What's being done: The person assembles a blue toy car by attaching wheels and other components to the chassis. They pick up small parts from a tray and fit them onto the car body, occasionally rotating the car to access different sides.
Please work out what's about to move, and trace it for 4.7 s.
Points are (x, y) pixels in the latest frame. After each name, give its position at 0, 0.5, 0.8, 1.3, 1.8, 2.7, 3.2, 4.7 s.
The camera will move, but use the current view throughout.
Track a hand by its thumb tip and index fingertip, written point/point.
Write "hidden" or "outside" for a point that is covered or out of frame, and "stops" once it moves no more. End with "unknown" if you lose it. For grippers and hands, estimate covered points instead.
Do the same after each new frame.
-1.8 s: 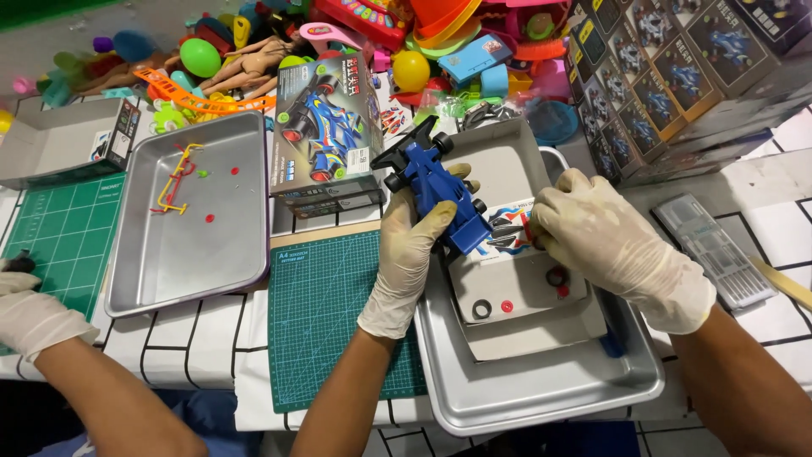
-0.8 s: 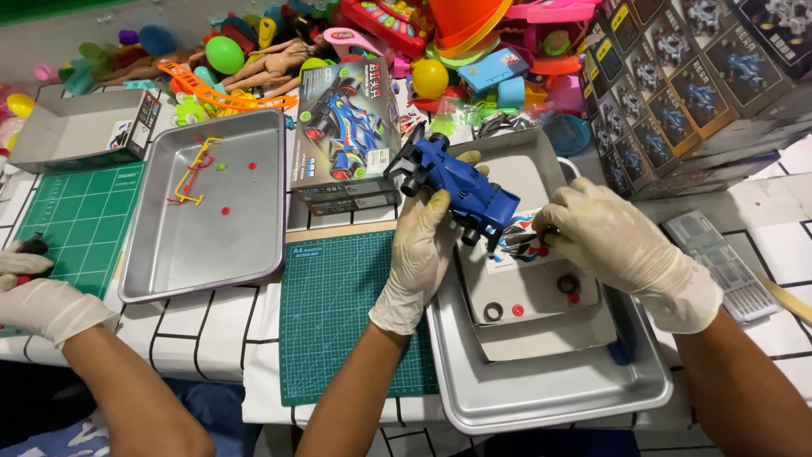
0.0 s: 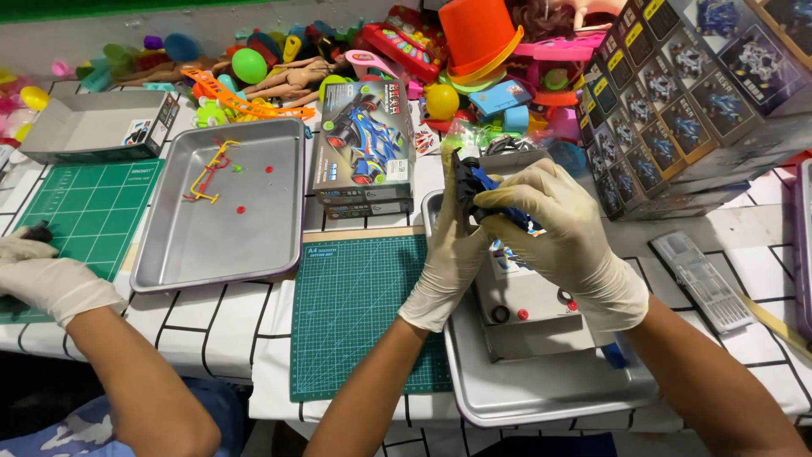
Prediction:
blue toy car: (482, 193) (476, 189) (484, 180) (499, 190) (528, 204) (524, 202) (527, 197) (471, 203)
black toy tire: (533, 201) (482, 206) (498, 199) (502, 214) (524, 231) (513, 220) (514, 215) (427, 194)
left hand: (500, 216)/(447, 155) (507, 219)/(438, 156) (503, 217)/(442, 151) (521, 228)/(461, 149) (538, 249)/(494, 157) (525, 229)/(478, 159) (519, 225)/(485, 163) (487, 202)/(475, 178)
right hand: (480, 213)/(484, 196) (491, 199)/(489, 196) (508, 190)/(509, 188) (506, 211)/(521, 175) (515, 237)/(517, 161) (521, 231)/(519, 160) (533, 227)/(519, 161) (547, 247)/(541, 231)

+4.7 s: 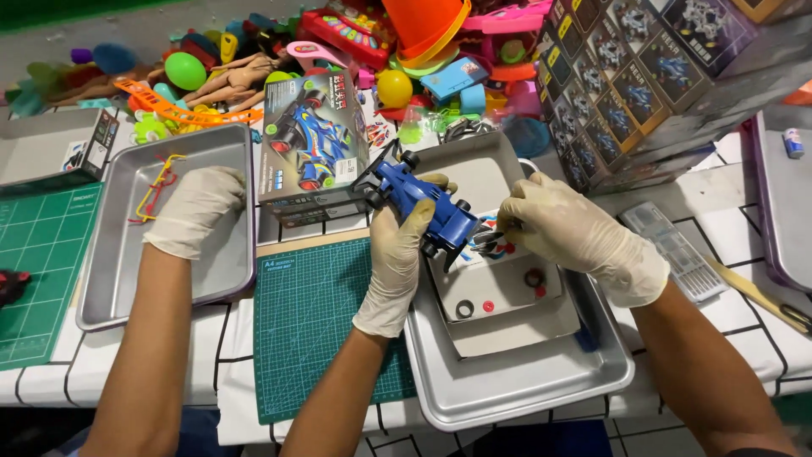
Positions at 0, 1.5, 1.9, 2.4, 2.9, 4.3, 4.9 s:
blue toy car: (421, 203) (416, 203) (426, 206) (410, 182) (422, 185) (426, 191) (431, 192)
black toy tire: (373, 198) (371, 197) (382, 197) (366, 169) (380, 170) (383, 189) (386, 190)
black toy tire: (464, 308) (476, 269) (477, 268) (480, 223) (479, 203) (473, 202) (478, 197)
left hand: (437, 201)/(425, 174) (424, 204)/(419, 177) (427, 201)/(437, 186) (414, 187)/(390, 168) (427, 180)/(419, 168) (440, 208)/(429, 199) (461, 190)/(427, 168)
right hand: (513, 236)/(505, 219) (494, 272)/(477, 252) (489, 278)/(476, 260) (487, 239)/(487, 217) (473, 208)/(470, 187) (468, 217)/(473, 186) (477, 205)/(480, 186)

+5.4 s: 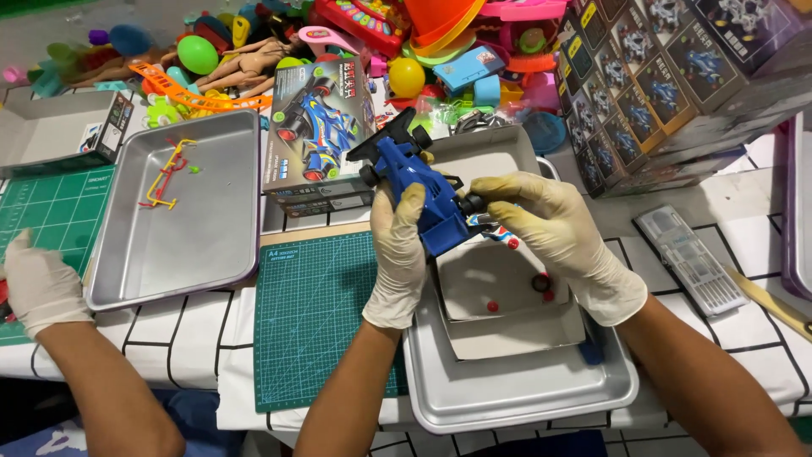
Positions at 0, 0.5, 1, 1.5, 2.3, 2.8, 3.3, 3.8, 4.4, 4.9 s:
blue toy car: (421, 187) (435, 200) (447, 207) (454, 210) (471, 219) (470, 216) (412, 183) (402, 183) (399, 187) (398, 164)
black toy tire: (369, 175) (393, 173) (404, 174) (409, 179) (420, 192) (424, 181) (359, 182) (364, 212) (362, 212) (347, 162)
black toy tire: (473, 203) (480, 231) (484, 243) (498, 237) (515, 238) (510, 240) (456, 179) (432, 154) (434, 165) hidden
black toy tire: (540, 282) (540, 282) (540, 282) (540, 282) (540, 282) (540, 282) (540, 282) (520, 260) (496, 234) (485, 225)
left hand: (414, 186)/(408, 175) (435, 194)/(437, 172) (448, 207)/(448, 174) (444, 209)/(440, 183) (487, 218)/(479, 212) (479, 218)/(470, 204) (400, 167)/(388, 163) (394, 188)/(382, 175) (414, 198)/(388, 182) (404, 179)/(385, 159)
right hand: (484, 205)/(477, 192) (484, 227)/(478, 214) (483, 240)/(472, 225) (488, 235)/(459, 232) (481, 195)/(465, 209) (515, 240)/(454, 214) (527, 259)/(521, 244) (531, 283)/(523, 256) (509, 258)/(508, 242) (503, 235)/(500, 226)

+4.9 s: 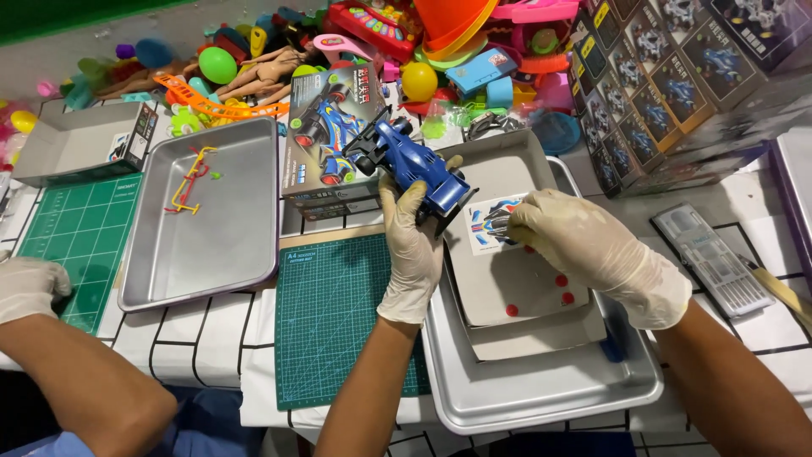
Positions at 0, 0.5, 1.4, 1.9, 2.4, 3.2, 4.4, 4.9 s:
blue toy car: (414, 166) (454, 169) (454, 184) (461, 181) (459, 184) (461, 189) stops
black toy tire: (364, 165) (417, 150) (419, 198) (433, 199) (439, 205) (430, 217) (441, 213) (436, 225)
black toy tire: (500, 225) (511, 216) (541, 192) (502, 212) (504, 209) (505, 212) (505, 210) (514, 221)
left hand: (420, 180)/(400, 162) (437, 190)/(440, 166) (469, 221)/(456, 190) (488, 211)/(469, 178) (500, 212)/(475, 159) (508, 223)/(459, 155) (505, 222)/(456, 163) (506, 229)/(481, 177)
right hand: (517, 234)/(515, 225) (491, 215)/(480, 191) (537, 199)/(540, 179) (502, 218)/(506, 199) (510, 208)/(516, 196) (520, 217)/(517, 153) (521, 213)/(506, 154) (522, 237)/(504, 153)

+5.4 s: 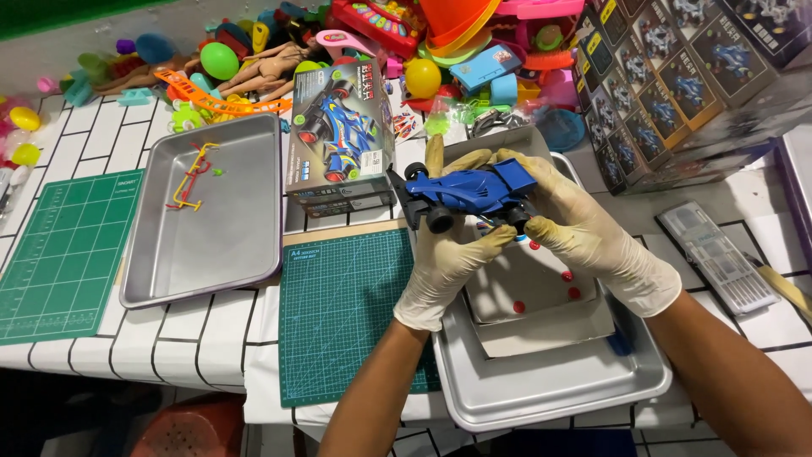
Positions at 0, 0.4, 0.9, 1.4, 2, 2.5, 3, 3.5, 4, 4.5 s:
black toy tire: (439, 221) (431, 213) (432, 216) (437, 219) (439, 219) (426, 214) (436, 221) (423, 216) (431, 228) (435, 232)
black toy tire: (518, 218) (515, 212) (512, 208) (513, 207) (512, 207) (506, 205) (512, 209) (510, 211) (518, 228) (522, 232)
left hand: (482, 204)/(468, 173) (461, 200)/(463, 185) (442, 196)/(465, 199) (433, 198)/(474, 210) (432, 201)/(487, 213) (446, 204)/(496, 214) (463, 205)/(507, 215) (468, 215)/(506, 224) (473, 221)/(503, 227) (444, 217)/(500, 238)
right hand: (517, 226)/(501, 157) (525, 218)/(514, 143) (520, 210)/(528, 192) (523, 199)/(530, 194) (519, 199)/(524, 198) (510, 207)/(517, 198) (512, 206)/(526, 205) (519, 215)/(533, 154) (517, 250)/(514, 142) (529, 258)/(523, 143)

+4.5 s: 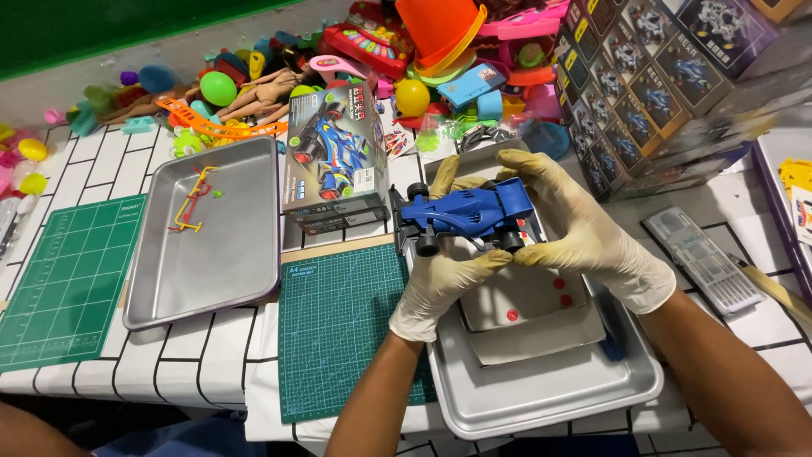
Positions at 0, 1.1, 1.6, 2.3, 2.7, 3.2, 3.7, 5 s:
black toy tire: (428, 245) (423, 245) (424, 241) (431, 246) (437, 241) (430, 242) (429, 244) (419, 208)
black toy tire: (511, 242) (509, 239) (508, 239) (510, 238) (515, 234) (510, 235) (507, 234) (474, 245)
left hand: (437, 230)/(493, 249) (433, 221)/(496, 242) (434, 217)/(491, 234) (437, 210)/(478, 219) (441, 205)/(470, 209) (455, 206)/(466, 204) (463, 209)/(457, 198) (471, 207)/(450, 189)
right hand: (514, 267)/(503, 158) (514, 256)/(499, 163) (517, 256)/(501, 167) (512, 256)/(497, 168) (513, 256)/(505, 163) (517, 252)/(509, 161) (511, 255)/(503, 163) (495, 247)/(500, 175)

